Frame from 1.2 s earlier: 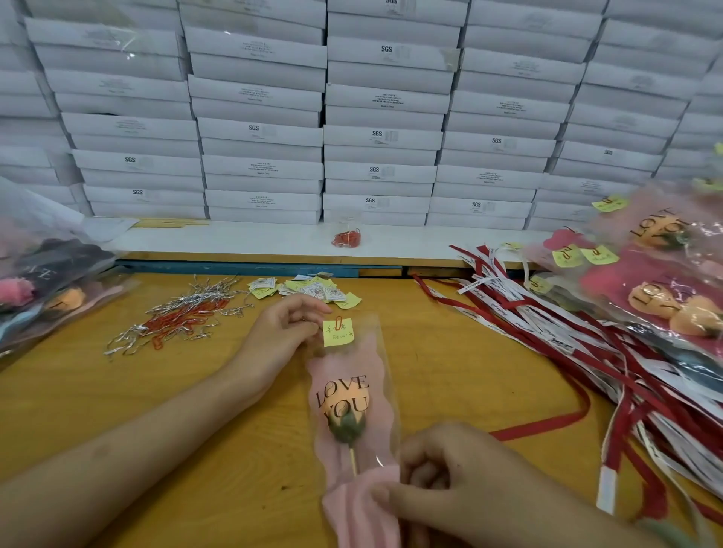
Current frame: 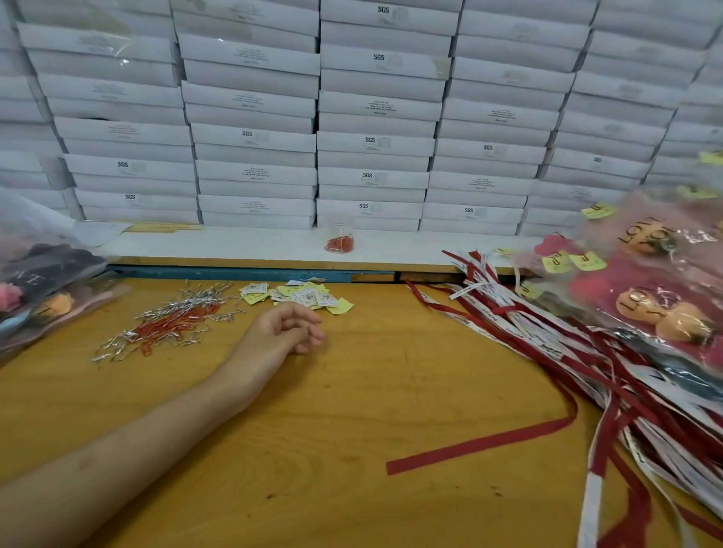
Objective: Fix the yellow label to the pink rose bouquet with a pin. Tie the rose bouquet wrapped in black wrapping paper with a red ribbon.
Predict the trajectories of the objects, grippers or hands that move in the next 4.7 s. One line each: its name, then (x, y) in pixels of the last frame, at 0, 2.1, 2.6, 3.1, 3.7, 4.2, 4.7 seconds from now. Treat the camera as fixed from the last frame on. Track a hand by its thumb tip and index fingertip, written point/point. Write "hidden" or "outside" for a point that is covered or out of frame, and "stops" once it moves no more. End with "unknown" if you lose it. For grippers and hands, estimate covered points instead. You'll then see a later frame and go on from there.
black-wrapped rose bouquet: (9, 299) (9, 299) hidden hidden hidden hidden (317, 297)

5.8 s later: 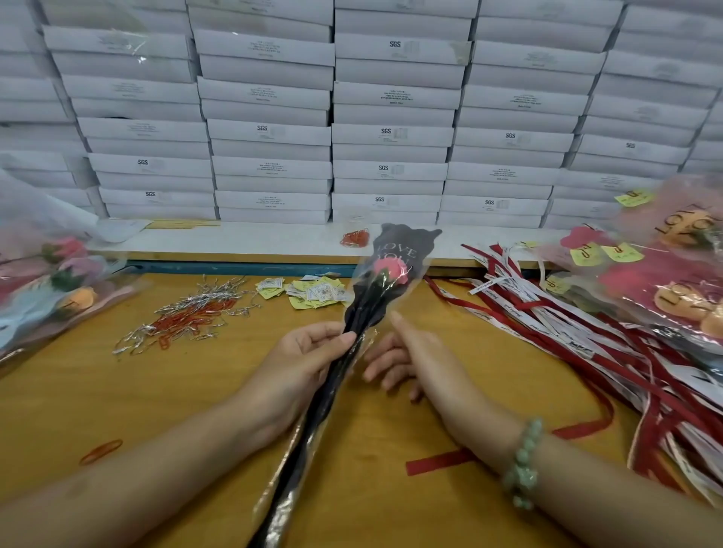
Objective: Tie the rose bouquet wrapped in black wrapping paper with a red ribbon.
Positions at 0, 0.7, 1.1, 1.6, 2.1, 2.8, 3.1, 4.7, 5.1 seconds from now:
black-wrapped rose bouquet: (346, 345) (366, 348) (365, 350) (366, 349) (369, 355) (373, 355) stops
left hand: (356, 341)/(367, 335) (354, 347)/(365, 337) (357, 353)/(361, 349) (355, 357)/(358, 343) (363, 371)/(364, 356) (370, 370)/(354, 360) (362, 352)/(353, 340) unknown
right hand: (386, 310)/(361, 360) (364, 340)/(372, 346) (364, 339)/(371, 349) (374, 352)/(372, 347) (367, 371)/(365, 355) (373, 369)/(362, 339) stops

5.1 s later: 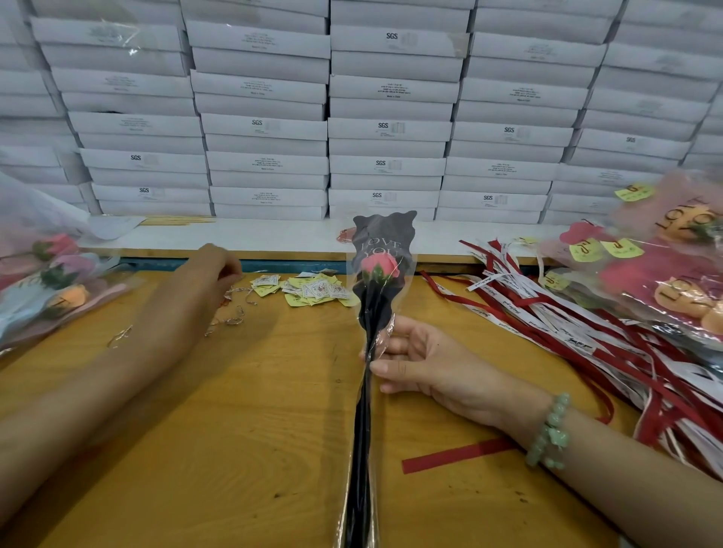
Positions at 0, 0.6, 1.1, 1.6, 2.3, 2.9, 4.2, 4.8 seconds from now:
black-wrapped rose bouquet: (369, 355) (370, 353) (365, 352) (365, 349) (364, 356) (355, 364) stops
silver twist tie: hidden (380, 362) (369, 359) (365, 356) (364, 363) (362, 364) (364, 368) (366, 372)
left hand: (231, 278)/(235, 278) (358, 358)/(367, 359) (353, 365)/(360, 363) (353, 358)/(360, 351) (351, 377)/(374, 349) (352, 377)/(359, 369) stops
right hand: (372, 370)/(358, 332) (370, 370)/(357, 335) (375, 364)/(365, 337) (377, 366)/(364, 331) (371, 369)/(366, 340) (364, 368)/(371, 362) (373, 381)/(376, 372) (372, 386)/(379, 380)

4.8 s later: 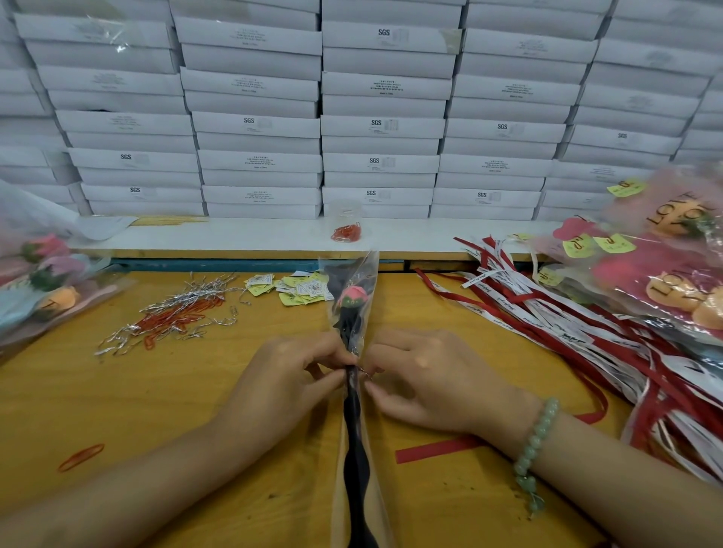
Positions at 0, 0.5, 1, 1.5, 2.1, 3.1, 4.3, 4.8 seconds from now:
black-wrapped rose bouquet: (351, 368) (350, 368) (349, 364) (352, 362) (357, 369) (372, 384) stops
red ribbon: (582, 419) (582, 419) (582, 419) (582, 419) (582, 419) (426, 403) (420, 381) (410, 378)
silver twist tie: (360, 371) (358, 366) (360, 360) (366, 368) (375, 378) (385, 398) (357, 397) (357, 397)
left hand: (344, 376)/(355, 368) (343, 373)/(357, 362) (343, 372)/(359, 360) (358, 366)/(365, 366) (364, 368)/(364, 376) (368, 410)/(378, 394) unknown
right hand: (366, 384)/(374, 379) (366, 371)/(372, 375) (366, 357)/(368, 378) (366, 372)/(378, 372) (421, 407)/(432, 409) (382, 394)/(380, 394) (473, 381)/(484, 385) (478, 345)/(492, 383)

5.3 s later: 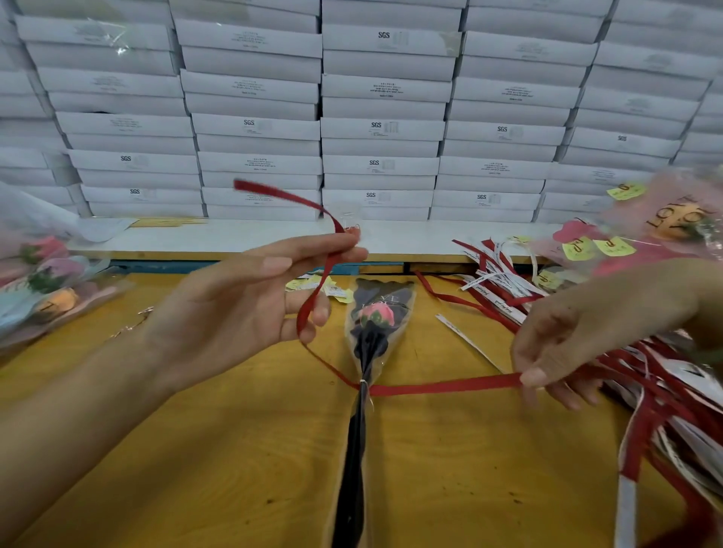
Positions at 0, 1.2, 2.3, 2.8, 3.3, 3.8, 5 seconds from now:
red ribbon: hidden hidden (372, 352) (368, 357) (374, 357) (372, 363) (376, 392)

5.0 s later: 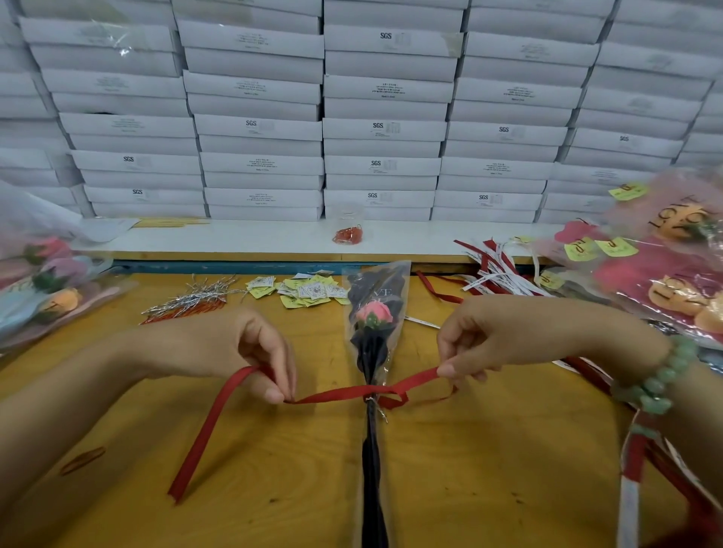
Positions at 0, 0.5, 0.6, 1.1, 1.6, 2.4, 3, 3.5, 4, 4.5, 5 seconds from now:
red ribbon: (378, 392) (375, 400) (375, 402) (375, 399) (375, 389) (381, 398) (371, 388) (368, 401) (368, 390) (366, 386) (366, 379)

